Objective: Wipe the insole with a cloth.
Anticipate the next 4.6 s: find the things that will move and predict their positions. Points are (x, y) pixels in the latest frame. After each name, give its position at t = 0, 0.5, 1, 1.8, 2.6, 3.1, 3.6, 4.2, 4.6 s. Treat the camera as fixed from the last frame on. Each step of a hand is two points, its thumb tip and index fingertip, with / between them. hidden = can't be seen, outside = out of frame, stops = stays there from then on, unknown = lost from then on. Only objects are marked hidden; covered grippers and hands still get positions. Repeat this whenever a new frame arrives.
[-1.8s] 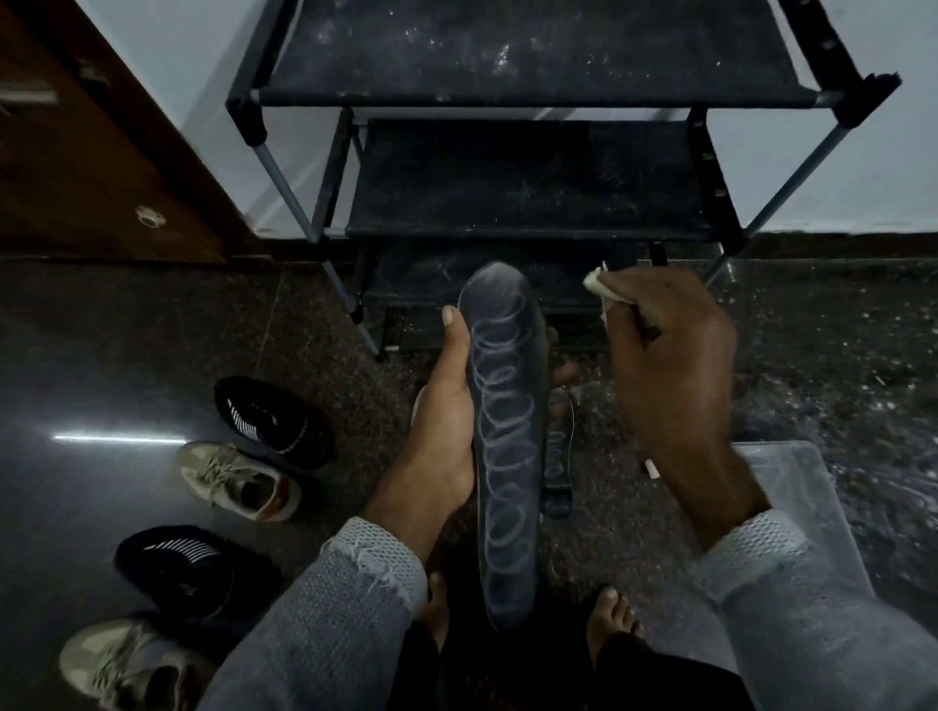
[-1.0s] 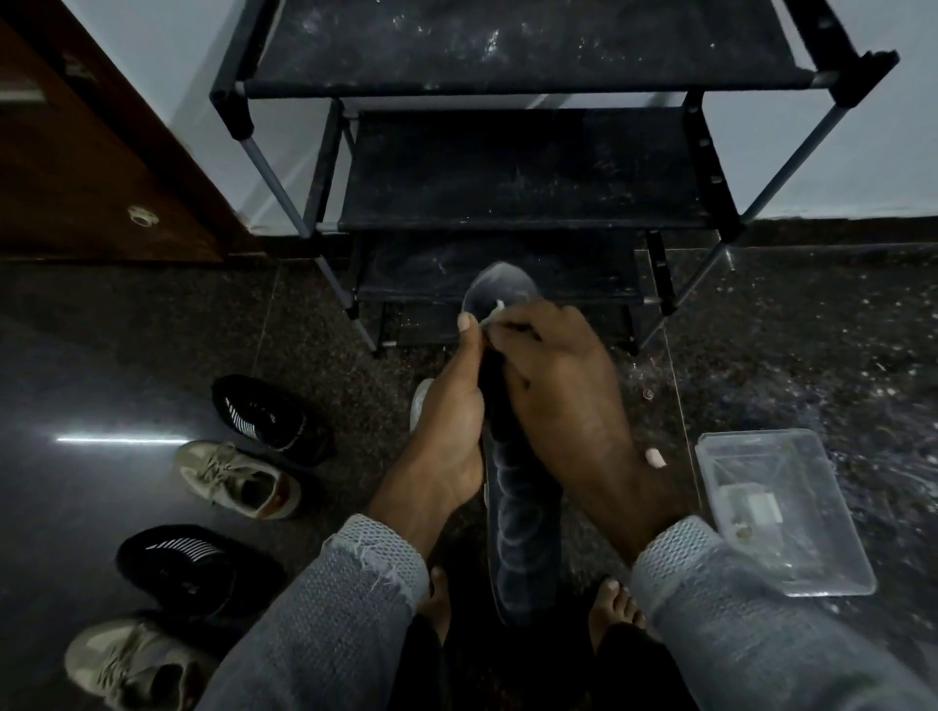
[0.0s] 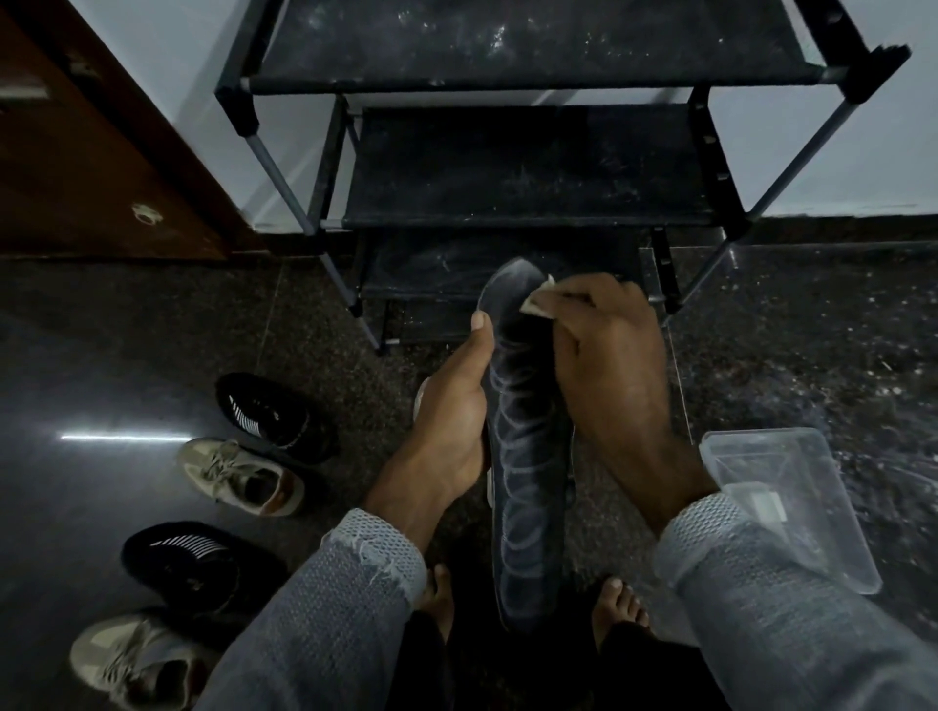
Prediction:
dark grey insole with chalk loops: (526, 432) (514, 427) (507, 421) (520, 432) (522, 441) (501, 422) (466, 408) (467, 401) (477, 396)
small white cloth: (538, 301) (524, 316) (519, 323) (522, 307) (541, 299) (510, 328) (466, 354) (465, 352) (534, 312)
left hand: (490, 317)/(531, 332) (462, 307)/(526, 322) (447, 298)/(523, 321) (476, 312)/(532, 326) (482, 315)/(537, 332) (447, 301)/(521, 322) (415, 293)/(488, 313) (404, 290)/(478, 307) (407, 289)/(480, 299)
right hand: (550, 310)/(527, 300) (534, 326)/(516, 317) (530, 340)/(511, 325) (537, 317)/(519, 302) (555, 315)/(537, 300) (525, 350)/(506, 330) (478, 381)/(464, 364) (485, 381)/(465, 361) (539, 317)/(528, 293)

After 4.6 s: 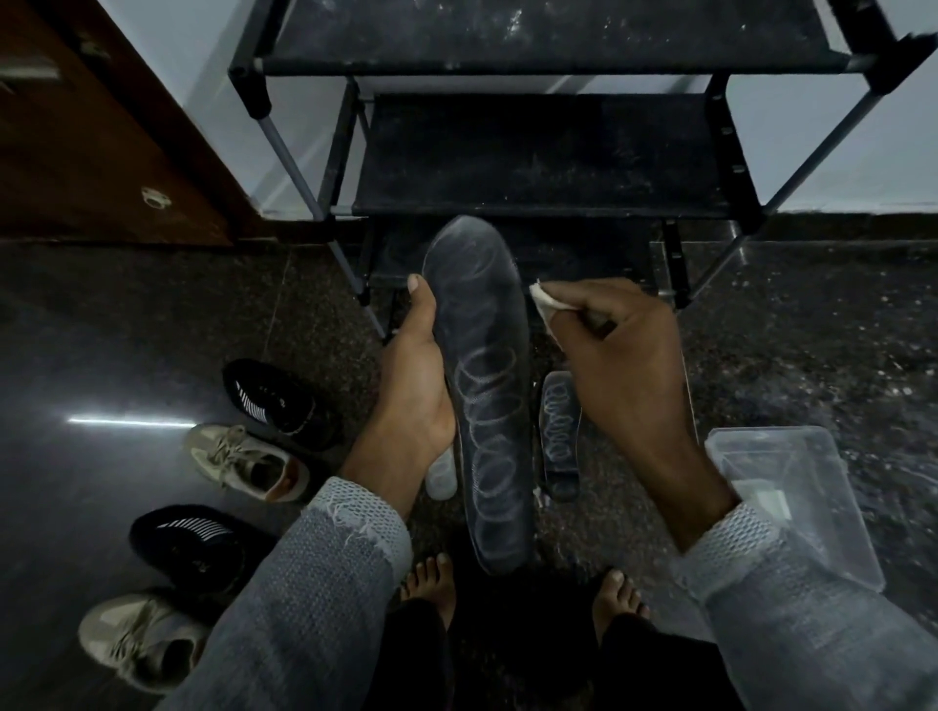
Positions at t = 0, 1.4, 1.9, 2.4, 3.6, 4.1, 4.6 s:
dark grey insole with chalk loops: (487, 384) (483, 359) (492, 356) (504, 351) (524, 384) (532, 393) (534, 393)
small white cloth: (547, 301) (476, 331) (496, 325) (527, 320) (532, 296) (557, 283) (575, 282)
left hand: (419, 275)/(492, 287) (454, 282)/(512, 298) (458, 286)/(519, 299) (461, 286)/(524, 302) (496, 300)/(545, 312) (515, 303)/(544, 322) (516, 304)/(540, 319)
right hand: (552, 306)/(541, 281) (493, 359)/(479, 331) (512, 343)/(496, 323) (539, 330)/(524, 318) (548, 300)/(533, 276) (570, 287)/(563, 281) (587, 294)/(575, 275)

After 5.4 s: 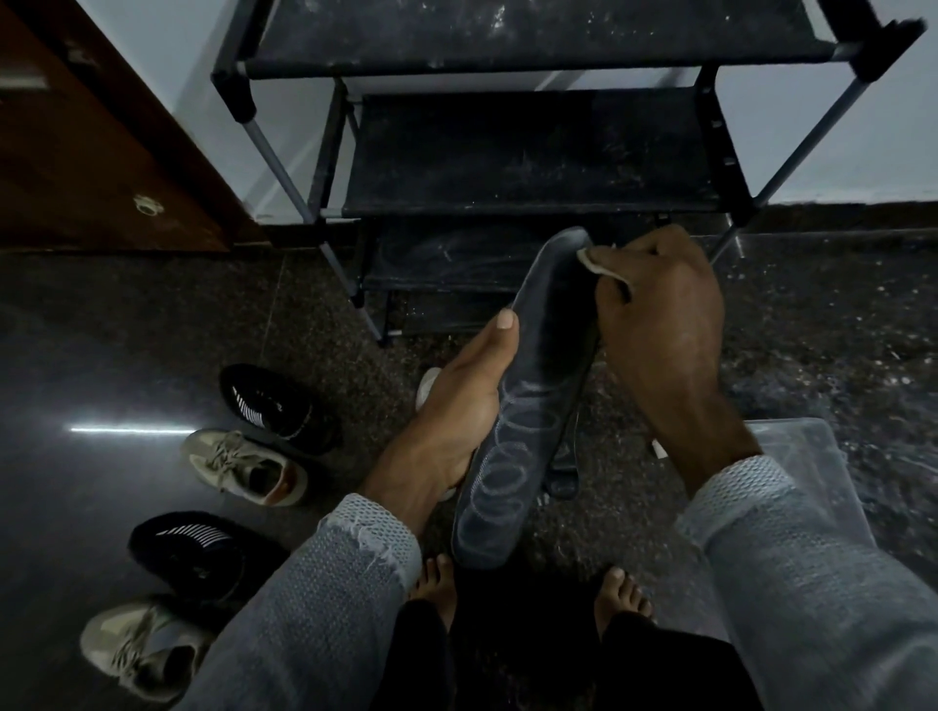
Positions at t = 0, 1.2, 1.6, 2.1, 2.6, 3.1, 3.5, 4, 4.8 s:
dark grey insole with chalk loops: (533, 393) (510, 382) (517, 383) (491, 356) (483, 350) (496, 326) (482, 329) (490, 328) (478, 337)
small white cloth: (595, 264) (525, 284) (520, 278) (508, 307) (518, 306) (534, 287) (503, 312) (517, 300) (487, 325)
left hand: (515, 316)/(537, 310) (479, 303)/(515, 301) (485, 305)/(523, 301) (439, 282)/(492, 291) (434, 281)/(493, 297) (463, 290)/(514, 299) (449, 288)/(505, 299) (452, 289)/(507, 297) (443, 285)/(506, 301)
right hand: (602, 266)/(590, 246) (537, 293)/(525, 274) (537, 285)/(515, 264) (523, 310)/(508, 292) (513, 315)/(509, 287) (538, 292)/(528, 270) (513, 316)/(501, 300) (534, 311)/(515, 290) (497, 333)/(484, 316)

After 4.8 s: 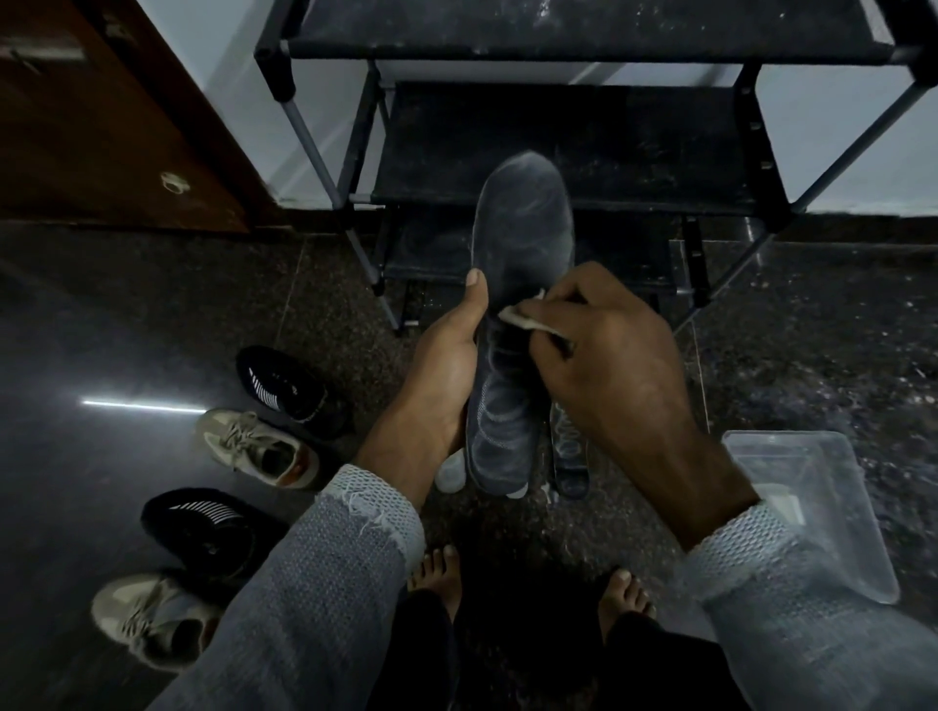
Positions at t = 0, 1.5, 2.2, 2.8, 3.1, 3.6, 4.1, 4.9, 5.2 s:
dark grey insole with chalk loops: (510, 328) (531, 337) (556, 356) (543, 346) (538, 349) (520, 373) (543, 388) (529, 381) (525, 379)
small white cloth: (522, 317) (555, 282) (573, 275) (604, 269) (600, 274) (551, 291) (539, 285) (579, 273) (585, 275)
left hand: (479, 274)/(540, 295) (500, 285)/(535, 287) (539, 310)/(561, 293) (515, 297)/(545, 286) (513, 294)/(545, 286) (500, 290)/(528, 280) (531, 314)/(558, 288) (512, 297)/(539, 284) (507, 287)/(536, 280)
right hand: (531, 326)/(519, 308) (568, 287)/(556, 257) (589, 281)/(574, 260) (604, 272)/(597, 249) (597, 274)/(593, 253) (558, 297)/(550, 273) (556, 293)/(543, 275) (577, 283)/(573, 254) (578, 286)/(580, 259)

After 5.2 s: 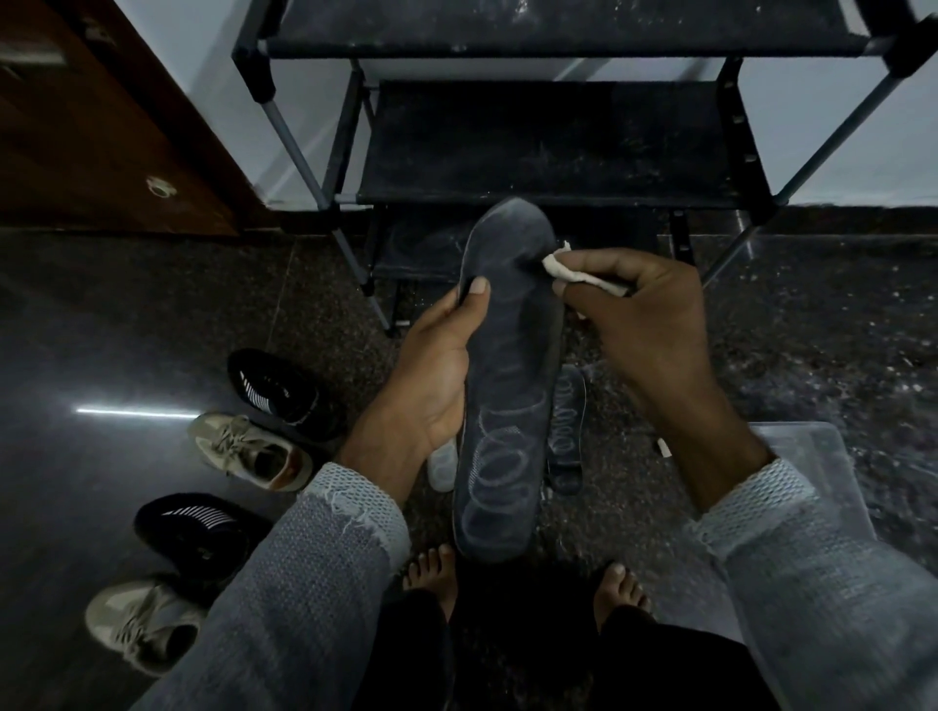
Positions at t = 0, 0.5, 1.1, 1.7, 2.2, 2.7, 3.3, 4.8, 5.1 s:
dark grey insole with chalk loops: (509, 375) (517, 329) (506, 327) (478, 315) (468, 308) (478, 309) (473, 308) (488, 312) (493, 316)
small white cloth: (566, 270) (577, 255) (543, 282) (507, 342) (502, 322) (498, 335) (472, 352) (491, 322) (528, 304)
left hand: (488, 283)/(518, 276) (495, 286)/(531, 291) (479, 286)/(518, 288) (448, 275)/(489, 275) (437, 269)/(479, 273) (449, 273)/(493, 277) (443, 272)/(488, 276) (461, 278)/(507, 281) (466, 279)/(512, 282)
right hand: (559, 281)/(561, 254) (574, 263)/(576, 240) (544, 287)/(537, 268) (515, 343)/(494, 331) (515, 326)/(493, 312) (509, 335)/(487, 321) (483, 349)/(458, 338) (500, 324)/(481, 307) (541, 308)/(522, 291)

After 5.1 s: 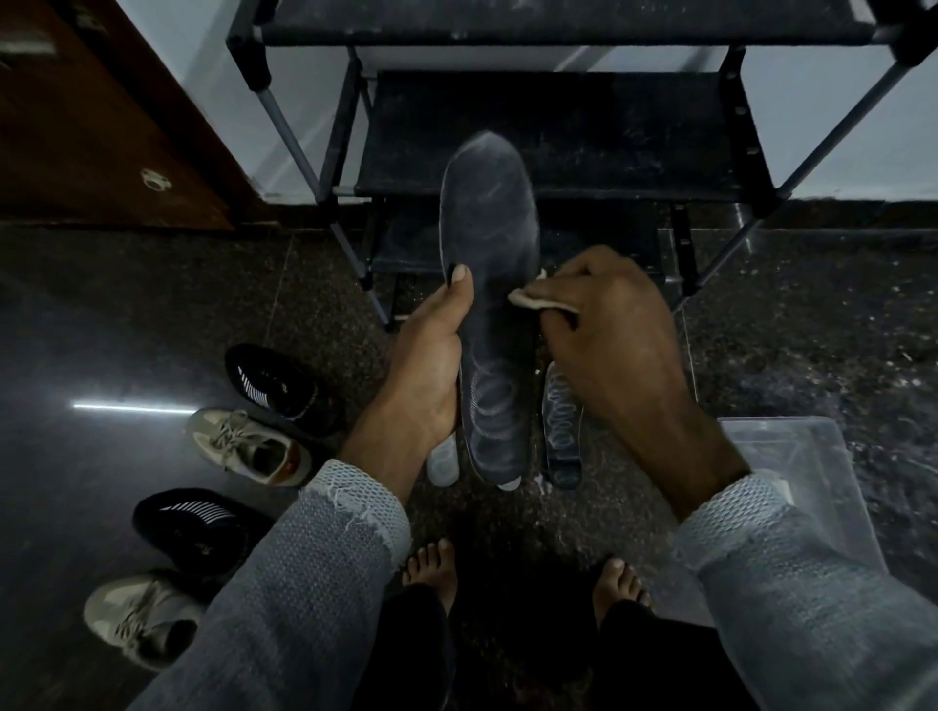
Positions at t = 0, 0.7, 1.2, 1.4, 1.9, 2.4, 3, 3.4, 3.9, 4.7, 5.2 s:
dark grey insole with chalk loops: (494, 309) (498, 318) (515, 317) (501, 321) (515, 321) (501, 336) (512, 364) (527, 375) (533, 385) (494, 356) (509, 303)
small white cloth: (529, 298) (516, 300) (546, 281) (506, 297) (550, 270) (541, 279) (510, 290) (507, 279) (544, 267) (525, 298) (555, 259)
left hand: (466, 272)/(513, 275) (472, 277)/(512, 278) (491, 281)/(528, 282) (483, 280)/(524, 284) (492, 282)/(526, 284) (475, 271)/(515, 275) (499, 295)/(523, 277) (515, 306)/(542, 283) (524, 313)/(549, 294) (471, 286)/(489, 272) (484, 277)/(514, 274)
right hand: (542, 301)/(523, 285) (530, 299)/(508, 284) (561, 280)/(543, 263) (512, 299)/(492, 282) (547, 274)/(543, 256) (543, 284)/(537, 267) (518, 290)/(509, 282) (519, 279)/(506, 264) (549, 262)/(553, 261) (524, 301)/(513, 286) (554, 262)/(544, 245)

